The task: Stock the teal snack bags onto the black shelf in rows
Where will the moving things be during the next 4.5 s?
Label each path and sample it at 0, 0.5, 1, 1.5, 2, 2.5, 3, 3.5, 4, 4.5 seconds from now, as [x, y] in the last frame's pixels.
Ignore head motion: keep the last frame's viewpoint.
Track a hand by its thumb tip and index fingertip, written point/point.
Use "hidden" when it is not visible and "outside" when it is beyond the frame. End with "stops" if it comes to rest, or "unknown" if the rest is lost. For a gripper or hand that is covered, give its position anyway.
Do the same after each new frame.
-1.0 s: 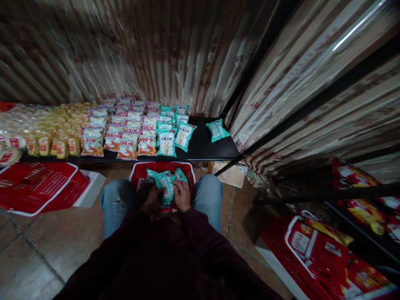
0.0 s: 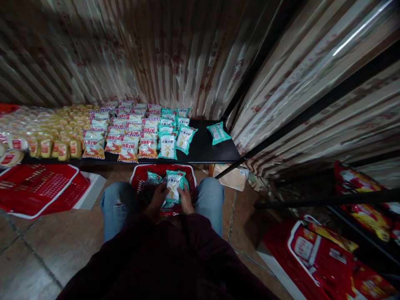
teal snack bag: [173, 188] [179, 185] [189, 168] [190, 150] [188, 144] stops
left hand: [172, 189]/[168, 184] [178, 187]/[174, 180] [186, 172]/[182, 163] [189, 158]/[186, 148] [190, 154]/[186, 143] [185, 153]/[185, 142] [187, 151]/[185, 140] [187, 149]/[183, 137] stops
right hand: [180, 188]/[178, 181] [187, 184]/[184, 181] [196, 168]/[192, 170] [196, 150]/[194, 153] [194, 144]/[192, 147] [191, 144]/[194, 141] [189, 138]/[192, 132] [190, 134]/[194, 128] stops

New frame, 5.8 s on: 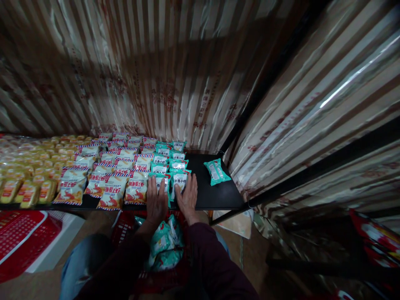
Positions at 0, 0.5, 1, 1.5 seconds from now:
right hand: [177, 185]/[189, 173] [174, 182]/[181, 172] stops

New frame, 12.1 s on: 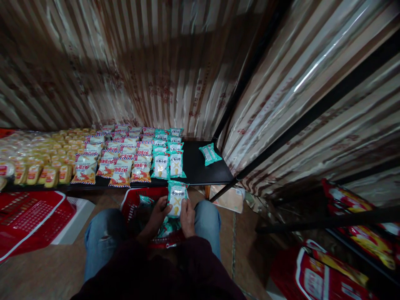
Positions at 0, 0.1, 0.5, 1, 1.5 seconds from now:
teal snack bag: [177, 199] [179, 197] [188, 183] [195, 167] [195, 159]
left hand: [173, 205]/[170, 199] [175, 203]/[172, 197] [184, 189]/[182, 183] [190, 175]/[187, 168] [192, 168]/[190, 159]
right hand: [183, 200]/[179, 197] [185, 198]/[181, 196] [196, 185]/[190, 189] [202, 169]/[197, 174] [201, 159]/[200, 160]

